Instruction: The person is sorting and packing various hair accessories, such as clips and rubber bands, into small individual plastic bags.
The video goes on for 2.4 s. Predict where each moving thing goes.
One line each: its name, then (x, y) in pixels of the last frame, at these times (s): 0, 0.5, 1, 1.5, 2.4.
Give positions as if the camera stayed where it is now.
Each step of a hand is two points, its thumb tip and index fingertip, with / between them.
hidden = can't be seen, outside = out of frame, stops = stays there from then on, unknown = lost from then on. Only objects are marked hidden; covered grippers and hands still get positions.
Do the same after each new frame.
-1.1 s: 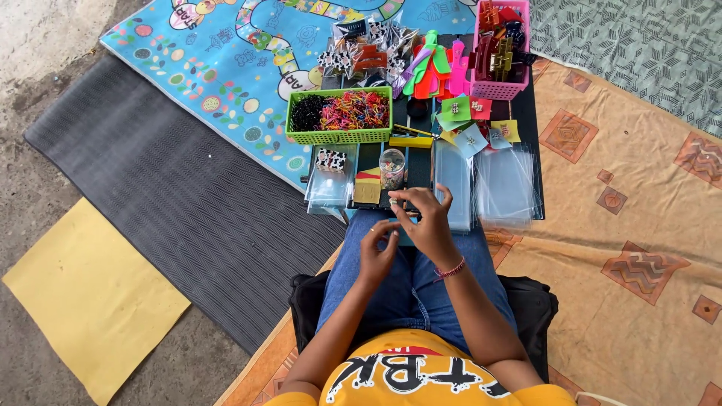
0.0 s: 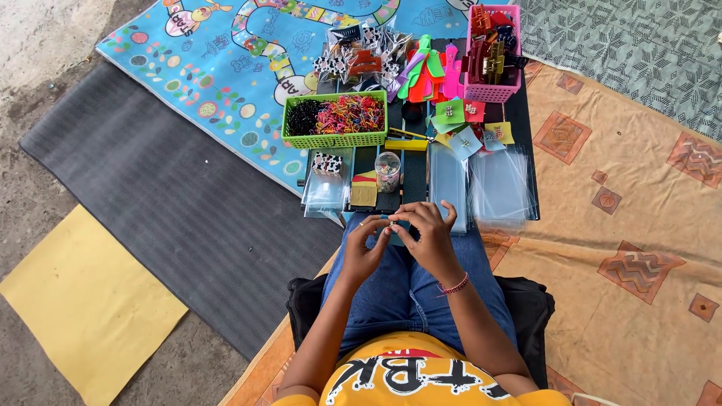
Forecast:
small blue backing card: (399, 233) (398, 231) (404, 216) (415, 211) (415, 215)
tiny pale hair clip: (391, 223) (398, 224) (416, 218) (423, 214) (425, 214)
left hand: (389, 229)/(394, 224) (396, 227)/(399, 222) (401, 220)/(402, 200) (412, 217)/(414, 205) (413, 219)/(419, 211)
right hand: (392, 224)/(391, 219) (398, 228)/(399, 218) (416, 221)/(420, 214) (424, 213)/(427, 217) (420, 216)/(426, 204)

